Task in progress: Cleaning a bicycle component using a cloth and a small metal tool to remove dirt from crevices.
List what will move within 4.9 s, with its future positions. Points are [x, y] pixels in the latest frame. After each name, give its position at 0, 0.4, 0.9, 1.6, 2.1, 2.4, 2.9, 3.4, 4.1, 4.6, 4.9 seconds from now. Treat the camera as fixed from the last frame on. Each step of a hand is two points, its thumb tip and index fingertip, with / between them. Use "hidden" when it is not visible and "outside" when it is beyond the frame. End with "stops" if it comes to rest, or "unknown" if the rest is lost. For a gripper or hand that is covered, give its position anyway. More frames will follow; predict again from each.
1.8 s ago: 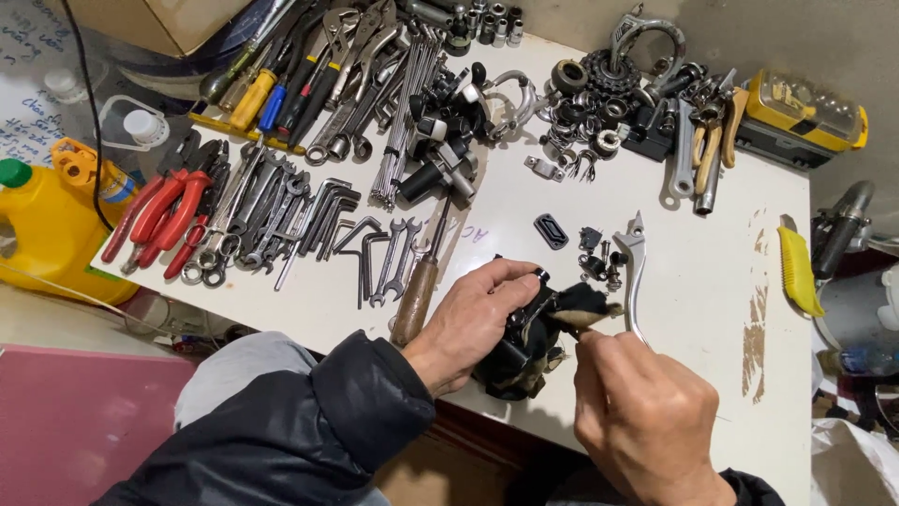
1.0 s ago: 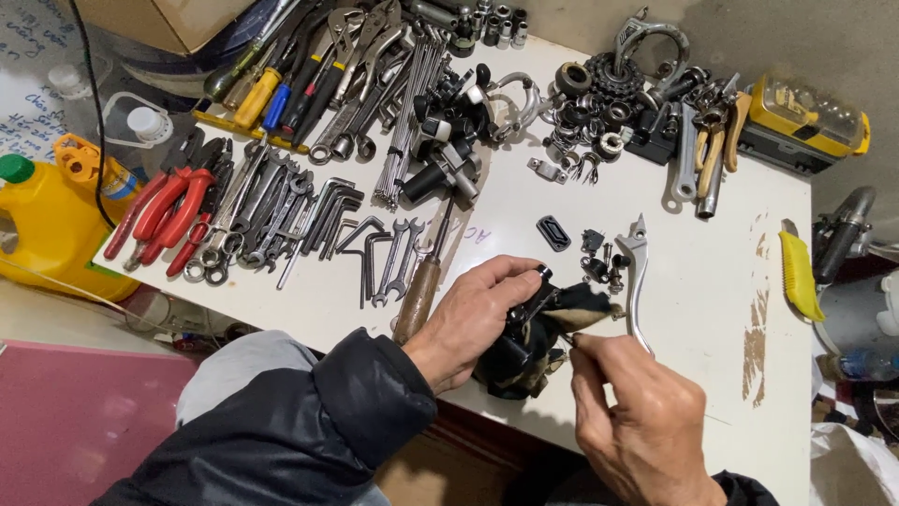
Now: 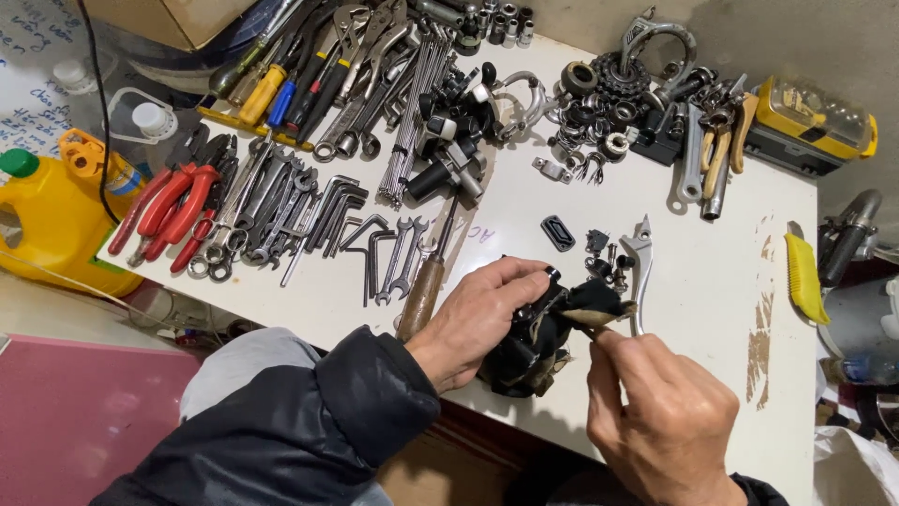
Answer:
black brake master cylinder body: [530, 318] [522, 323] [529, 315] [517, 305] [523, 316] [513, 310] [518, 311] [524, 319] [523, 313] [533, 300] [534, 303]
camouflage cloth: [551, 340] [545, 347] [550, 342] [544, 345] [544, 345] [544, 345] [544, 345] [544, 345] [538, 351] [531, 336] [536, 338]
metal tweezers: [587, 332] [566, 349] [587, 335] [603, 329] [596, 336] [691, 308] [694, 328] [701, 345] stops
left hand: [543, 277]/[554, 274] [540, 281]/[549, 277] [541, 277]/[554, 276] [517, 261]/[526, 260] [533, 268]/[547, 290] [521, 261]/[535, 286] [527, 264]/[538, 284] [537, 271]/[552, 296] [532, 266]/[548, 281] [536, 245]/[548, 250] [537, 244]/[551, 250]
right hand: [601, 340]/[598, 346] [576, 368]/[569, 365] [612, 339]/[602, 364] [610, 348]/[604, 341] [594, 353]/[595, 333] [698, 332]/[697, 312] [696, 340]/[699, 338] [578, 333]/[574, 273] [543, 337]/[539, 312] [553, 316]/[554, 303] [553, 311]/[558, 292]

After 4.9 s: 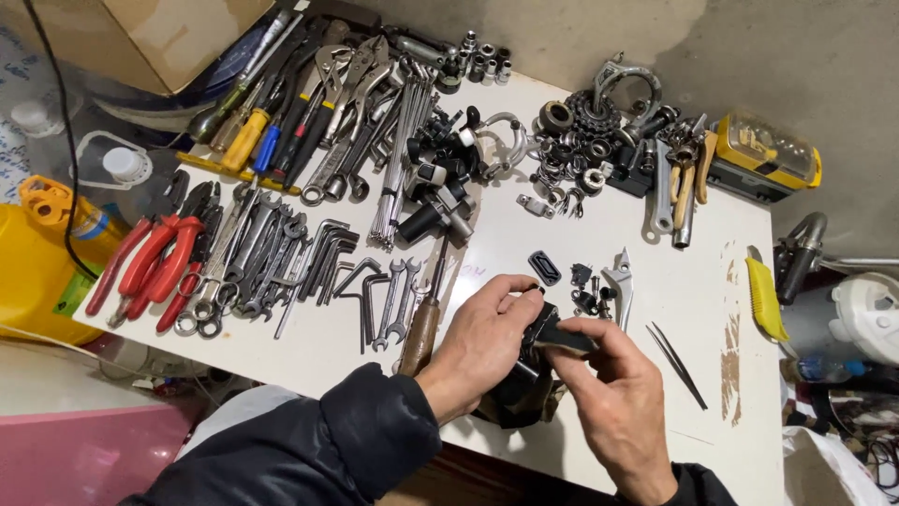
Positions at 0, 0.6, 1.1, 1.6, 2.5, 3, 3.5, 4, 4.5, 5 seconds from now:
black brake master cylinder body: [532, 344] [536, 342] [548, 347] [552, 343] [553, 317] [551, 326] [552, 340] [554, 341] [557, 340] [564, 342]
camouflage cloth: [535, 378] [538, 382] [549, 388] [555, 384] [574, 362] [574, 369] [574, 373] [579, 367] [581, 365] [583, 360]
left hand: [533, 290]/[543, 290] [542, 298]/[551, 295] [555, 303]/[561, 302] [555, 302]/[562, 301] [587, 363]/[570, 265] [572, 367]/[572, 288] [569, 377]/[574, 288] [571, 379]/[572, 287] [576, 377]/[575, 287] [578, 374]/[591, 284]
right hand: [550, 351]/[553, 331] [557, 359]/[550, 346] [576, 357]/[567, 343] [579, 348]/[578, 337] [593, 349]/[595, 325] [581, 354]/[588, 336] [576, 353]/[584, 334] [580, 329]/[589, 318] [587, 330]/[596, 313] [602, 330]/[612, 314]

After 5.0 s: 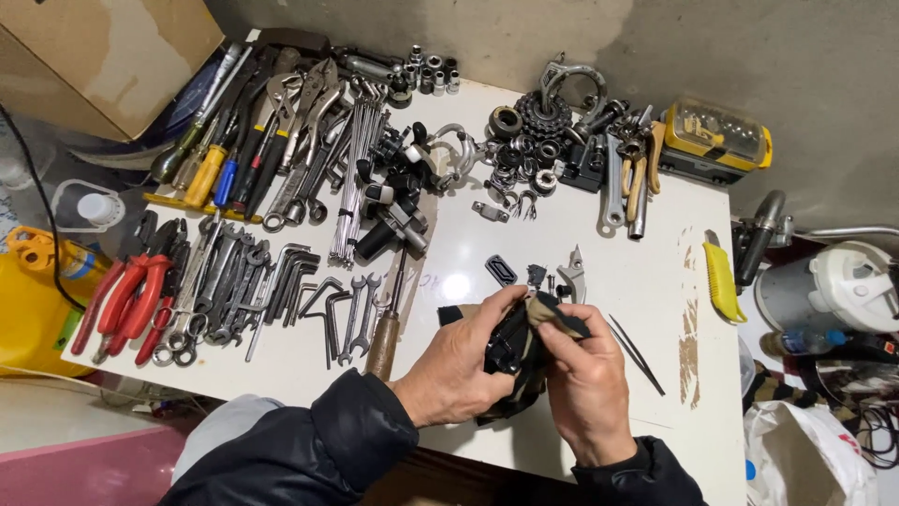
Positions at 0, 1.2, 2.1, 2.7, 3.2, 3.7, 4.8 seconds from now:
black brake master cylinder body: [503, 344] [504, 345] [506, 351] [502, 342] [499, 336] [497, 334] [492, 322]
camouflage cloth: [528, 358] [527, 365] [523, 367] [521, 369] [520, 375] [520, 376] [516, 368]
left hand: [518, 373]/[526, 288] [517, 378]/[521, 294] [508, 378]/[523, 297] [503, 374]/[515, 306] [517, 371]/[507, 322] [519, 373]/[502, 336] [508, 350]/[496, 314]
right hand: [545, 328]/[555, 312] [538, 327]/[538, 328] [529, 331]/[523, 309] [528, 335]/[526, 319] [531, 326]/[529, 323] [528, 329]/[526, 332] [539, 326]/[529, 300]

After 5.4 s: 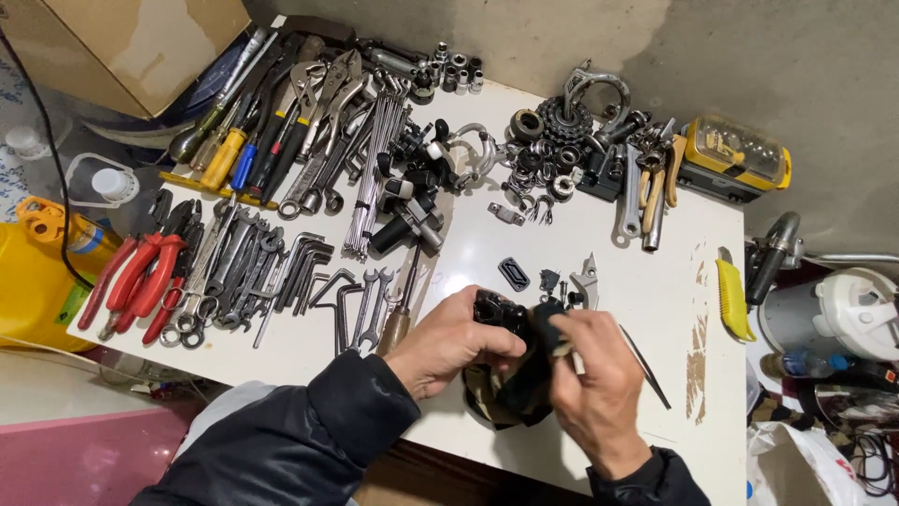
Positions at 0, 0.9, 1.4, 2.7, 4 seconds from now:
black brake master cylinder body: [501, 318] [509, 325] [514, 337] [500, 323] [502, 330]
left hand: [519, 349]/[506, 310] [522, 361]/[516, 313] [514, 364]/[522, 321] [524, 344]/[494, 323] [528, 354]/[504, 322]
right hand: [568, 343]/[553, 321] [556, 330]/[549, 313] [556, 331]/[548, 317] [561, 353]/[551, 339] [554, 352]/[559, 351]

